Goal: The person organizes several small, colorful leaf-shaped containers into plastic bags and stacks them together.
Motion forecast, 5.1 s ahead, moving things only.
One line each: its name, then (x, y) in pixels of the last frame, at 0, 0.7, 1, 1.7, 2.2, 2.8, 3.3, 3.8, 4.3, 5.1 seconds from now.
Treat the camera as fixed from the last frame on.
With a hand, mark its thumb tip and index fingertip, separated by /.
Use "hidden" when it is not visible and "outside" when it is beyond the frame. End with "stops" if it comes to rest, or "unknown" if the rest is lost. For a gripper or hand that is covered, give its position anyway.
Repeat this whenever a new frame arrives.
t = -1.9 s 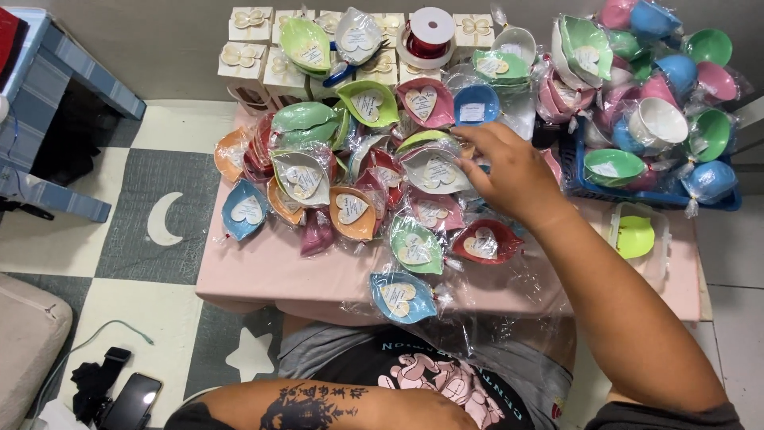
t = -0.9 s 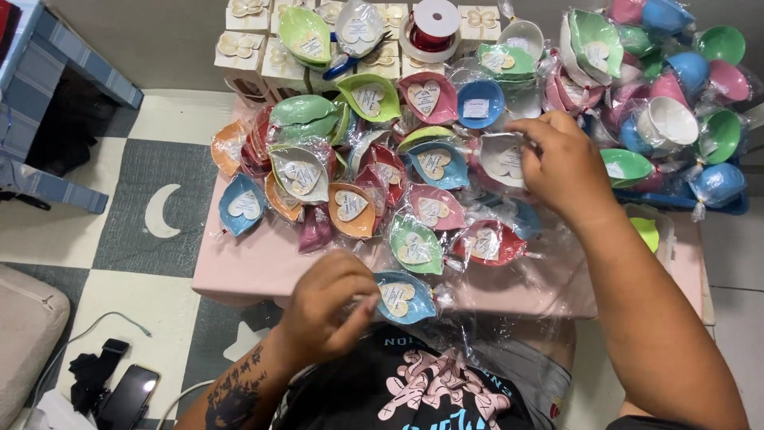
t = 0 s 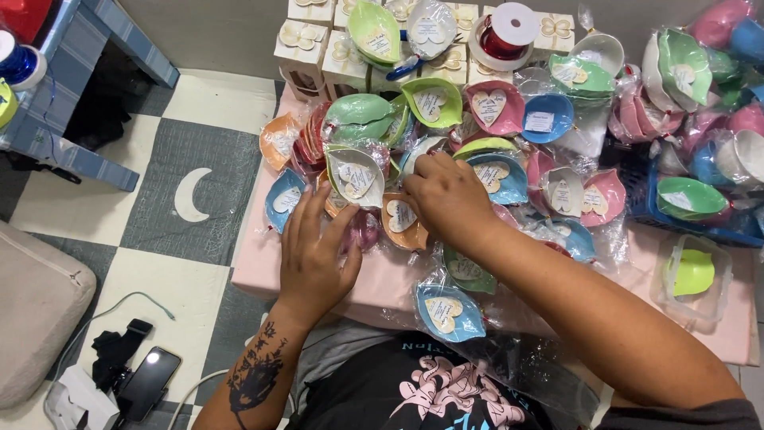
orange leaf-shaped dish: (403, 221) (394, 187) (389, 189) (386, 190) (419, 218) (418, 270) (415, 357) (322, 270) (308, 263) (331, 246)
nested white and lime leaf dishes: (355, 177) (355, 177) (355, 175) (354, 184) (390, 213) (393, 260) (400, 355) (293, 267) (276, 258) (301, 237)
pink leaf-shaped dish: hidden hidden hidden hidden hidden hidden (419, 218) (419, 218) (421, 200) hidden
left hand: (353, 237)/(355, 209) (367, 226)/(362, 195) (359, 222)/(351, 189) (346, 195)/(336, 167) (407, 229)/(381, 187) (430, 277)/(414, 215) (436, 385)/(436, 322) (328, 273)/(320, 234) (306, 266)/(304, 226) (331, 251)/(336, 218)
right hand: (411, 198)/(412, 191) (398, 163)/(386, 144) (388, 165)/(390, 160) (389, 164)/(386, 154) (421, 186)/(411, 179) (437, 269)/(407, 221) (406, 387)/(414, 342) (427, 207)/(414, 171) (441, 177)/(428, 148) (486, 82)/(488, 93)

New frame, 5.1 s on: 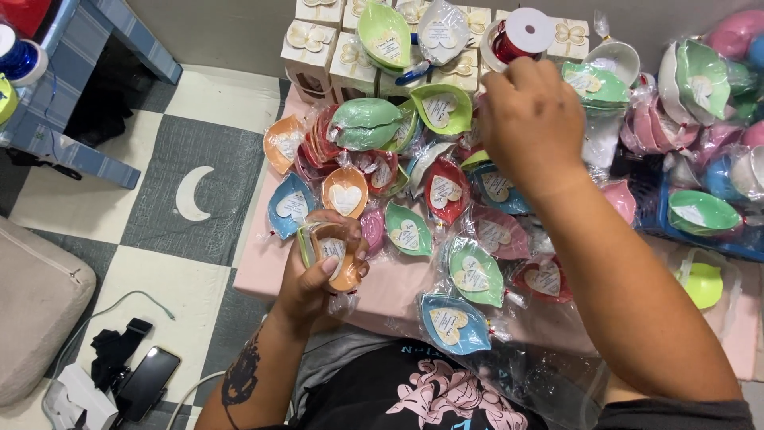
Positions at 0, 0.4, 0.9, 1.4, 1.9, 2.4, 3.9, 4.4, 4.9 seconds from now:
orange leaf-shaped dish: (337, 256) (348, 239) (380, 231) (396, 220) (389, 226) (397, 227) outside outside outside
nested white and lime leaf dishes: (307, 246) (319, 230) (368, 228) (382, 223) (378, 227) (387, 227) outside outside outside
lime green leaf-shaped dish: (442, 109) (442, 112) (409, 237) (412, 226) (412, 237) (424, 233) outside outside outside
pink leaf-shaped dish: hidden hidden (545, 146) (545, 146) (522, 143) (509, 155) outside outside outside
left hand: (337, 261)/(342, 226) (352, 246)/(356, 207) (399, 240)/(397, 201) (420, 235)/(397, 195) (410, 249)/(411, 209) (425, 247)/(419, 198) outside/(577, 400) outside/(611, 417) outside/(633, 426)
right hand: (499, 89)/(500, 100) (469, 87)/(476, 93) (422, 219)/(423, 214) (430, 222)/(434, 224) (518, 109)/(523, 100) (520, 137)/(517, 108) outside/(572, 402) outside/(560, 427) outside

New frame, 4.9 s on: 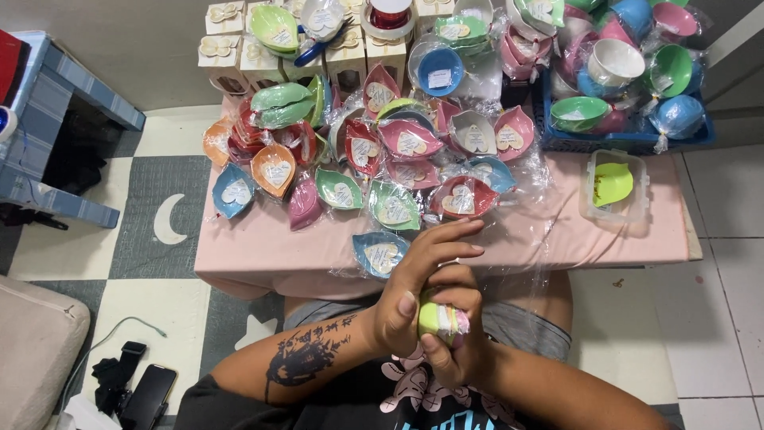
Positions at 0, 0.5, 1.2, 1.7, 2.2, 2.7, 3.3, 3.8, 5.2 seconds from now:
orange leaf-shaped dish: (450, 322) (437, 282) hidden hidden hidden hidden hidden hidden hidden
nested white and lime leaf dishes: (434, 319) (423, 277) hidden hidden hidden hidden hidden hidden hidden
lime green leaf-shaped dish: (456, 324) (443, 283) hidden hidden hidden hidden hidden hidden hidden
pink leaf-shaped dish: (463, 325) (450, 283) (470, 204) (542, 201) (623, 215) (573, 257) (477, 258) (461, 246) (470, 238)
clear plastic bag: (507, 265) (507, 265) (507, 265) (507, 265) (514, 274) (484, 281) (466, 278) stops
left hand: (409, 297)/(477, 255) (399, 242)/(458, 215) (447, 189)/(449, 170) (525, 197)/(534, 155) (595, 204)/(598, 163) (539, 251)/(548, 254) (536, 235)/(556, 236) (425, 252)/(434, 199) (460, 252)/(471, 205)
right hand: (427, 335)/(437, 303) (416, 297)/(426, 263) (459, 239)/(478, 182) (517, 234)/(559, 167) (594, 238)/(640, 185) (554, 281)/(580, 240) (482, 289)/(502, 268) (470, 268)/(472, 230) (476, 263)/(480, 226)

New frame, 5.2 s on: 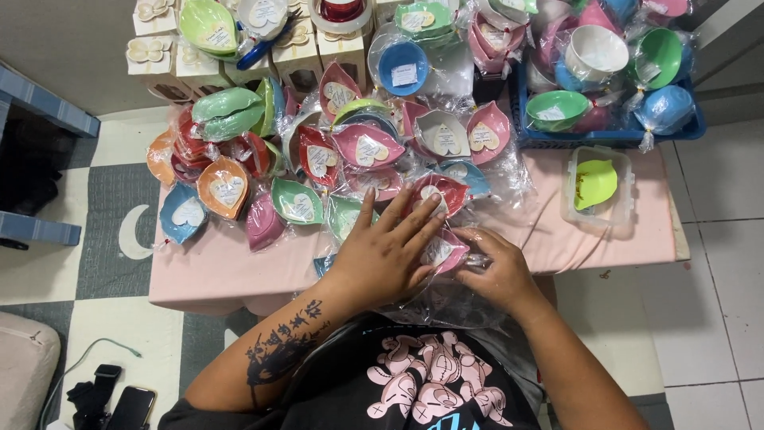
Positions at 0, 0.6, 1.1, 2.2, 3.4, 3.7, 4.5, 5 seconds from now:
stack of green and white leaf dishes: outside outside outside outside outside outside outside (469, 1)
clear plastic bag: (444, 289) (450, 287) (454, 282) (454, 275) (450, 280) (453, 282) (448, 295) (448, 295)
left hand: (433, 270)/(443, 218) (437, 272)/(448, 217) (436, 274)/(449, 220) (442, 274)/(449, 203) (441, 270)/(454, 208) (442, 270)/(455, 208) (415, 273)/(422, 199) (378, 206)/(376, 145)
right hand: (452, 276)/(456, 236) (461, 274)/(465, 233) (470, 211)/(475, 188) (455, 207)/(455, 183) (456, 265)/(458, 239) (456, 258)/(454, 234) (490, 12)/outside (469, 43)/outside

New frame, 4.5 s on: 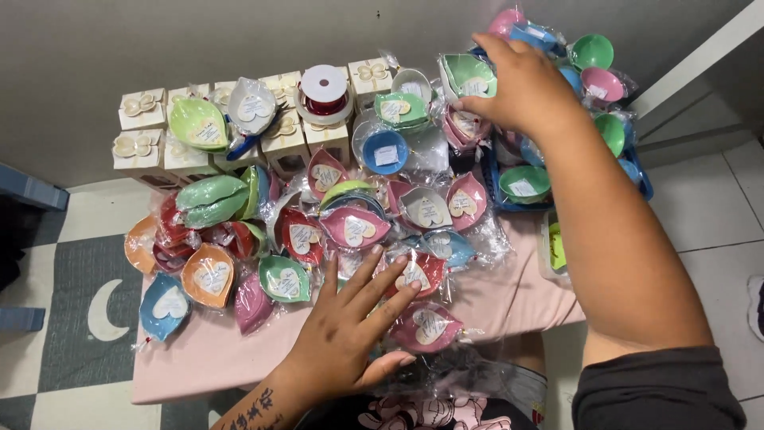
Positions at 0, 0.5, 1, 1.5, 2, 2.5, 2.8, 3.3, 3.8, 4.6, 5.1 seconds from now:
stack of green and white leaf dishes: (469, 79) (440, 104) (373, 232) (392, 243) (396, 238) (392, 239) (399, 237) (356, 278) (317, 263) (304, 274) (241, 281)
stack of pink leaf dishes: (466, 124) (466, 124) (466, 124) (466, 124) (466, 124) (466, 124) (466, 124) (466, 124) (466, 124) (464, 121) (342, 187)
blue leaf-shaped dish: (164, 307) (164, 307) (164, 307) (164, 307) (164, 307) (197, 304) (189, 301) stops
stack of red leaf dishes: (173, 231) (173, 231) (173, 231) (173, 231) (175, 229) (189, 229) (180, 232) (183, 226) stops
orange leaf-shaped dish: (208, 276) (208, 276) (208, 276) (208, 276) (208, 276) (243, 274) (248, 277) (234, 280) (234, 280) (234, 280) hidden
left hand: (414, 356)/(415, 285) (374, 298)/(370, 244) (317, 237)/(345, 204) (258, 301)/(278, 247) (132, 239)/(127, 220) (165, 233)/(156, 208) (129, 231)/(140, 208) (294, 340)/(265, 230) (305, 255)/(310, 223) (289, 273)/(303, 236) (227, 283)/(235, 249)
right hand: (458, 106)/(479, 34) (443, 135)/(437, 63) (369, 281)/(373, 190) (418, 255)/(369, 213) (415, 261)/(371, 213) (384, 276)/(367, 208) (391, 269)/(380, 205) (343, 313)/(339, 239) (424, 179)/(426, 141) (458, 155)/(465, 160) (358, 210)/(364, 217)

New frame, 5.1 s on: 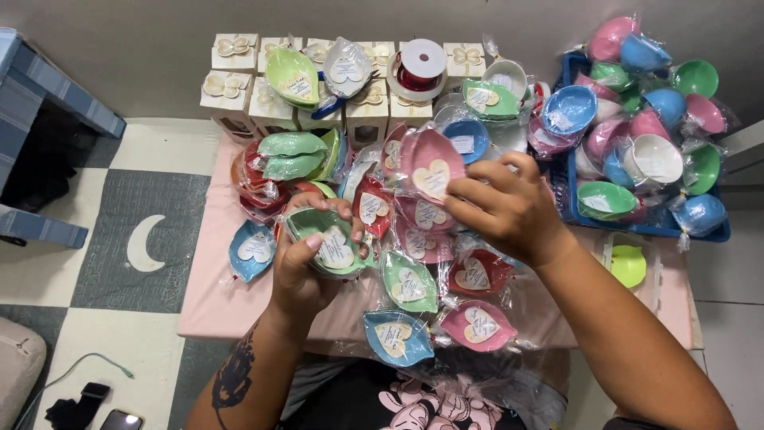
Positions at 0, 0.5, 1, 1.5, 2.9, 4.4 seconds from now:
stack of green and white leaf dishes: (325, 242) (328, 243) (352, 237) (359, 233) (375, 238) (397, 254)
stack of pink leaf dishes: (431, 170) (386, 155) stops
wrapped round blue bowl: (568, 110) (568, 110) (557, 120) (568, 103) (677, 105) (688, 96)
wrapped round pink bowl: (549, 139) (549, 139) (549, 139) (549, 139) (549, 139) (684, 138)
left hand: (317, 241)/(324, 209) (321, 244)/(326, 213) (344, 238)/(348, 209) (352, 234)/(354, 205) (369, 240)/(370, 210) (392, 257)/(391, 223)
right hand: (449, 195)/(451, 204) (547, 120)/(530, 106) (587, 102)/(591, 102) (597, 97)/(596, 77) (702, 103)/(702, 90) (729, 148)/(723, 140)

